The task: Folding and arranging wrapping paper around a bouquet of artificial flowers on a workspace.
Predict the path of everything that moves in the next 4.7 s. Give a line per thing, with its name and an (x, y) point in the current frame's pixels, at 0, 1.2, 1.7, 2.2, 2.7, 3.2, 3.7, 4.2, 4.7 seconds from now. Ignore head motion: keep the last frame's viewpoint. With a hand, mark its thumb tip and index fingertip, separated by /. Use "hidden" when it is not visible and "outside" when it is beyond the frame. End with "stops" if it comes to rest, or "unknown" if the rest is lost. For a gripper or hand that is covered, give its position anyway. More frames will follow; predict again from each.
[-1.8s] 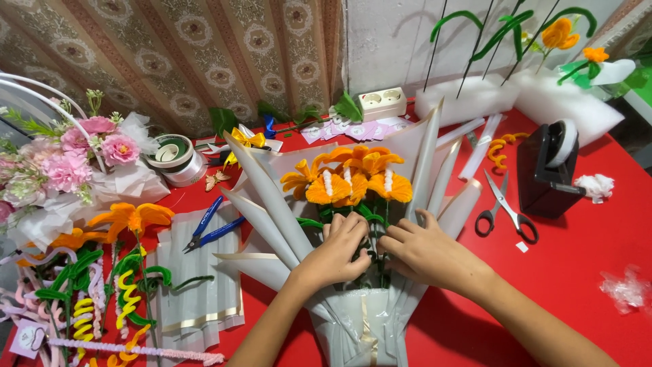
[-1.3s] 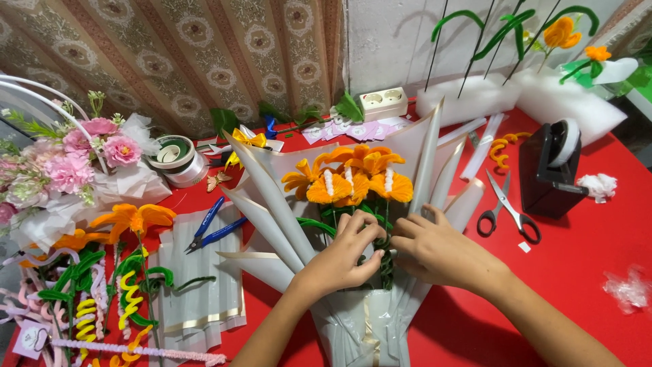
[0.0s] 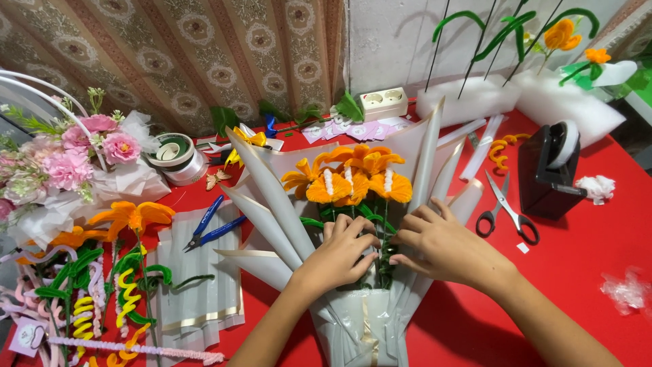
left hand: (377, 254)/(371, 251) (374, 264)/(367, 251) (369, 267)/(371, 247) (370, 268)/(370, 251) (368, 267)/(365, 254) (364, 246)/(368, 235) (362, 242)/(368, 239) (367, 240)/(372, 237) (372, 244)/(375, 239)

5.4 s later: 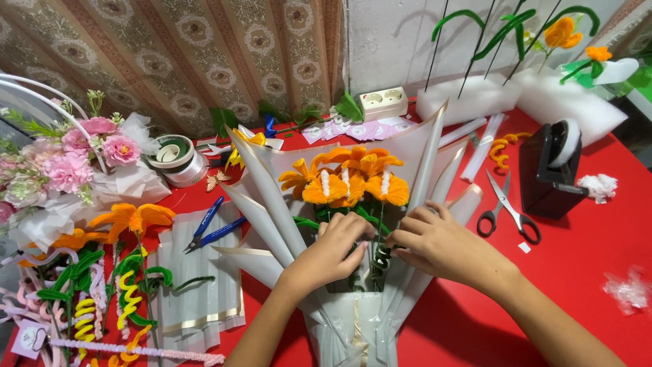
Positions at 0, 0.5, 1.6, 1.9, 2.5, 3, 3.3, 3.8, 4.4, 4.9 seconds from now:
left hand: (366, 245)/(371, 235) (371, 257)/(367, 248) (369, 247)/(370, 248) (366, 249)/(367, 248) (360, 246)/(365, 245) (373, 246)/(374, 247) (372, 243)/(369, 245) (372, 249)/(373, 239) (371, 248)/(367, 246) (360, 245)/(370, 242)

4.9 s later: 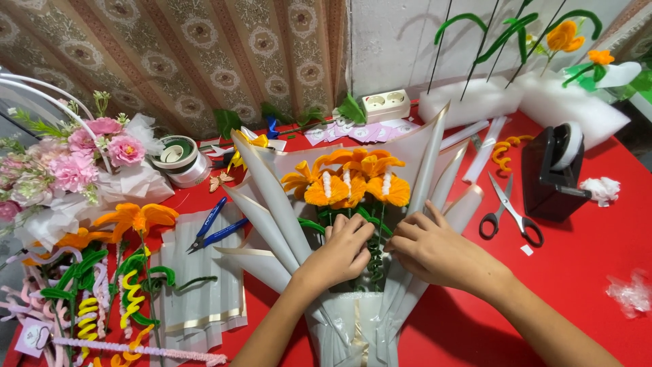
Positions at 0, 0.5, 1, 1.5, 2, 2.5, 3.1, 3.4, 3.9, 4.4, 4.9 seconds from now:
right hand: (400, 256)/(394, 249) (399, 255)/(394, 248) (392, 255)/(388, 242) (393, 255)/(386, 242) (392, 249)/(388, 234) (392, 252)/(386, 242) (396, 250)/(398, 237) (396, 249)/(395, 235) (394, 248)/(393, 238) (391, 256)/(390, 249) (393, 256)/(390, 247)

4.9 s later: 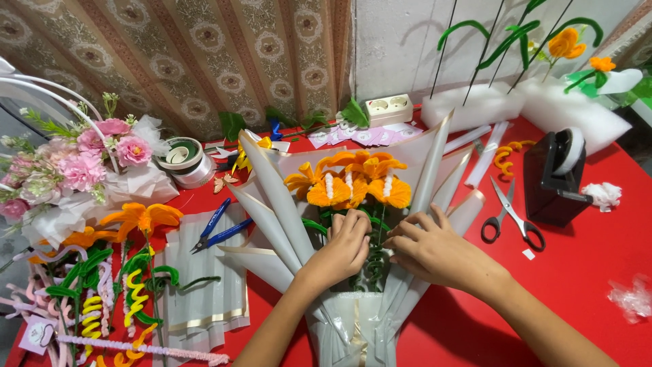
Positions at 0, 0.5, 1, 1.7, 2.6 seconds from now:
left hand: (369, 237)/(366, 239) (369, 239)/(373, 239) (370, 238)/(373, 239) (364, 233)/(375, 228) (311, 333)/(320, 316)
right hand: (396, 258)/(392, 249) (395, 258)/(392, 245) (396, 260)/(390, 246) (398, 255)/(396, 239) (401, 299)/(389, 270)

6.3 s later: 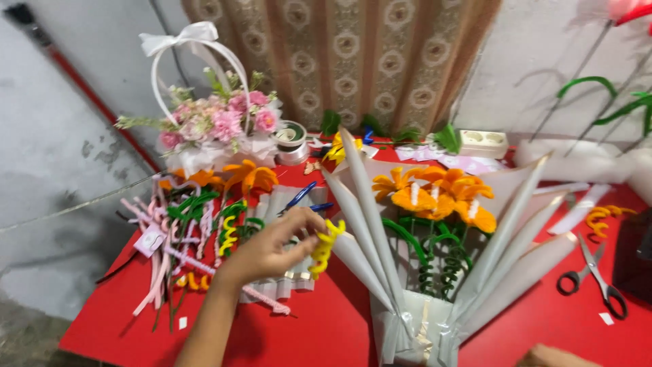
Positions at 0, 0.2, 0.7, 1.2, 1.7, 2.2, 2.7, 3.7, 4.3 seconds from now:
yellow pipe cleaner coil: (326, 248) (414, 273) (479, 251) (469, 241) (439, 252) (452, 257) (450, 224) (505, 236) (423, 279)
left hand: (312, 239)/(324, 229) (400, 280)/(409, 271) (416, 250)/(435, 227) (416, 246)/(428, 233) (410, 264)/(414, 252) (438, 275)/(439, 256) (431, 242)/(443, 219) (437, 249)/(450, 232) (389, 340)/(405, 314)

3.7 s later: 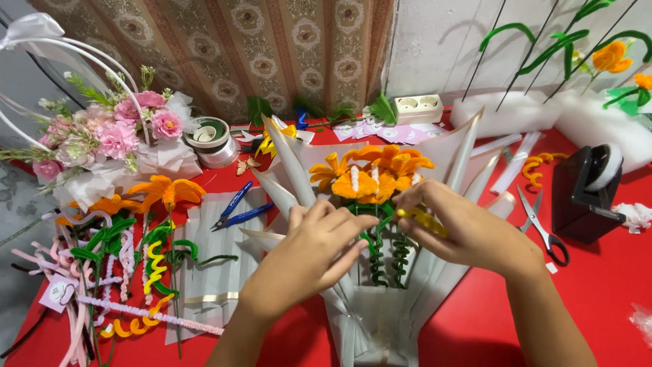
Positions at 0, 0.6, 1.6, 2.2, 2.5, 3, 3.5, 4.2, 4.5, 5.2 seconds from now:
yellow pipe cleaner coil: (423, 219) (365, 272) (362, 283) (363, 284) (361, 282) (364, 283) (364, 277) (366, 266) (359, 268) (361, 264)
left hand: (362, 246)/(372, 224) (344, 344)/(356, 311) (349, 358)/(367, 322) (348, 357)/(366, 323) (348, 357)/(367, 322) (348, 357)/(366, 322) (348, 357)/(367, 322) (349, 257)/(344, 253) stops
right hand: (405, 229)/(403, 219) (368, 273)/(370, 269) (366, 280)/(368, 279) (374, 280)/(360, 275) (361, 286)/(367, 283) (373, 284)/(361, 283) (371, 271)/(367, 264) (374, 271)/(368, 247) (364, 269)/(354, 254) (369, 262)/(372, 251)

